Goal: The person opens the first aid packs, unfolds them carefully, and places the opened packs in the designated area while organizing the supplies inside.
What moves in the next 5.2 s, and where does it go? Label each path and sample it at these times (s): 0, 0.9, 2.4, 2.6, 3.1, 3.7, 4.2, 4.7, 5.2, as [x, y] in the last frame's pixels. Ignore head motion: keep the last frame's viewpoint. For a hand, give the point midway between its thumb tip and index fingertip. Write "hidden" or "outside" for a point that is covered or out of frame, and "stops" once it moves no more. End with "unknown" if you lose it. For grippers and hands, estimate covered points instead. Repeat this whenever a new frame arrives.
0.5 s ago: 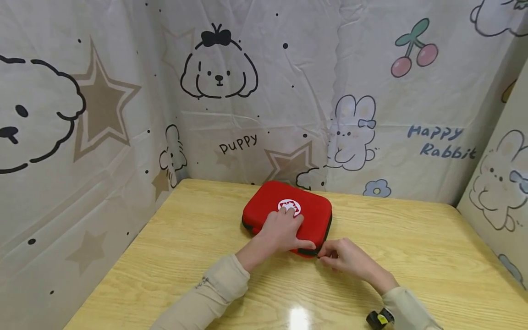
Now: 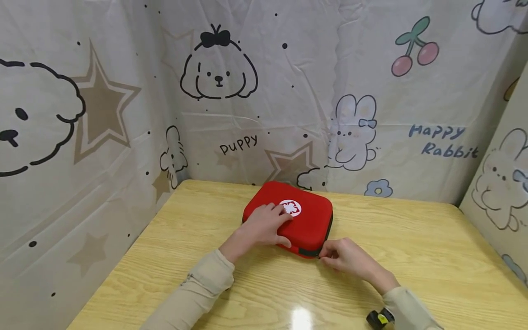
red zippered first aid case: [289, 217] [289, 216] [288, 216] [289, 216] [293, 217] [300, 217] stops
left hand: [291, 230] [294, 230] [292, 231] [292, 231] [288, 229] [278, 222] [288, 232] [285, 228] [278, 225]
right hand: [319, 258] [309, 255] [318, 215] [318, 216] [320, 223] [321, 233] [331, 218] [330, 224] [328, 230]

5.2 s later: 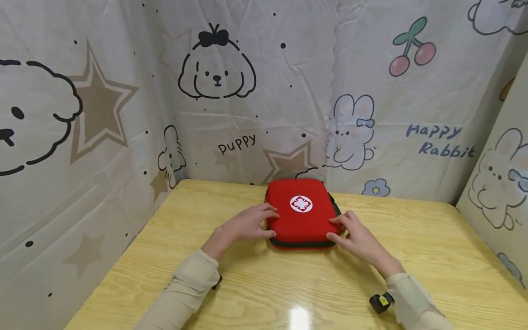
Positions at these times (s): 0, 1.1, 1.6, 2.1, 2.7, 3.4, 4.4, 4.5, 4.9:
left hand: [276, 225] [268, 219] [282, 225] [305, 234] [307, 231] [305, 224] [289, 200] [286, 198] [271, 190]
right hand: [326, 229] [319, 233] [328, 235] [332, 241] [329, 241] [327, 242] [326, 241] [328, 241] [336, 241]

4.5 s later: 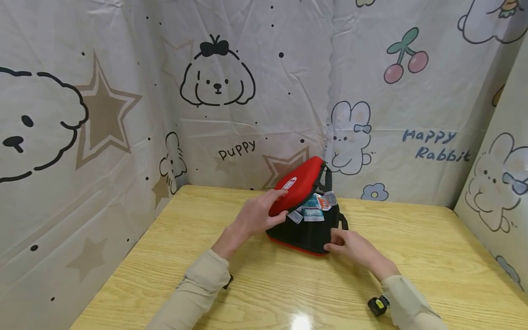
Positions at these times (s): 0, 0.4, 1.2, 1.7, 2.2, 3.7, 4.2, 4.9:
red zippered first aid case: [304, 210] [299, 210] [292, 216] [289, 217] [285, 220] stops
left hand: [285, 202] [271, 194] [239, 198] [229, 208] [223, 227] [284, 201] [292, 203] [294, 211]
right hand: [327, 245] [335, 245] [347, 240] stops

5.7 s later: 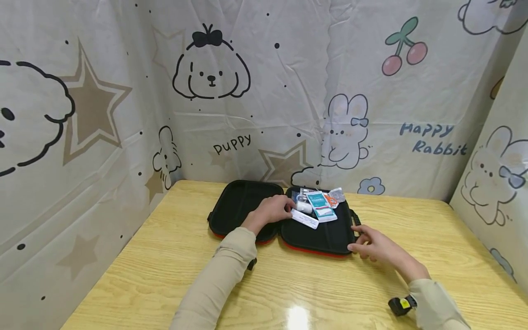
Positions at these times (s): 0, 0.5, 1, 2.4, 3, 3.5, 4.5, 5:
flat white adhesive bandage packet: [304, 219] [305, 219] [289, 206] [238, 198] [219, 204] [218, 216] [236, 224] [244, 225]
left hand: [292, 211] [293, 212] [279, 200] [228, 194] [210, 200] [210, 210] [226, 219] [234, 218]

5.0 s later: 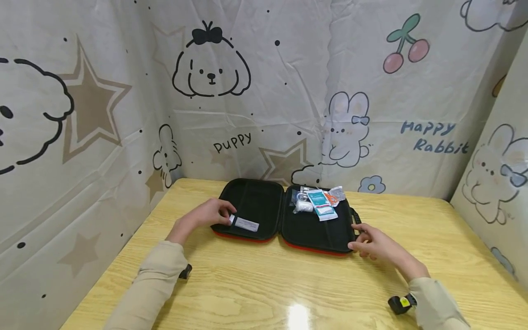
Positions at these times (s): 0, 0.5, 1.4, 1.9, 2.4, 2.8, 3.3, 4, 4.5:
white gauze roll in clear wrapper: [304, 206] [304, 206] [304, 206] [304, 206] [304, 206] [304, 206] [305, 206] [300, 202] [289, 199]
left hand: [234, 217] [236, 215] [251, 205] [269, 200] [286, 199] [295, 200] [302, 204] [296, 200] [285, 199]

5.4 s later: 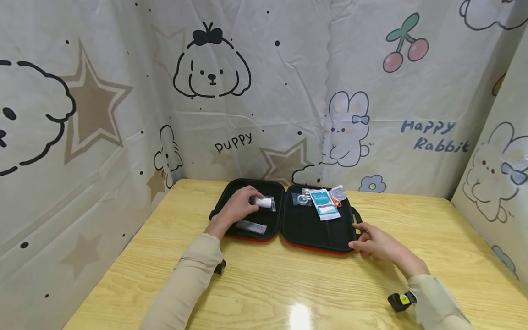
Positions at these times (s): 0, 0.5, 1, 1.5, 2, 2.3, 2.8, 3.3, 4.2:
white gauze roll in clear wrapper: [264, 202] [244, 198] [230, 202] [232, 207] [238, 210] [239, 212] [246, 211] [251, 212] [257, 211]
left hand: [260, 201] [240, 198] [226, 201] [229, 204] [237, 206] [239, 207] [241, 206] [244, 198] [249, 194]

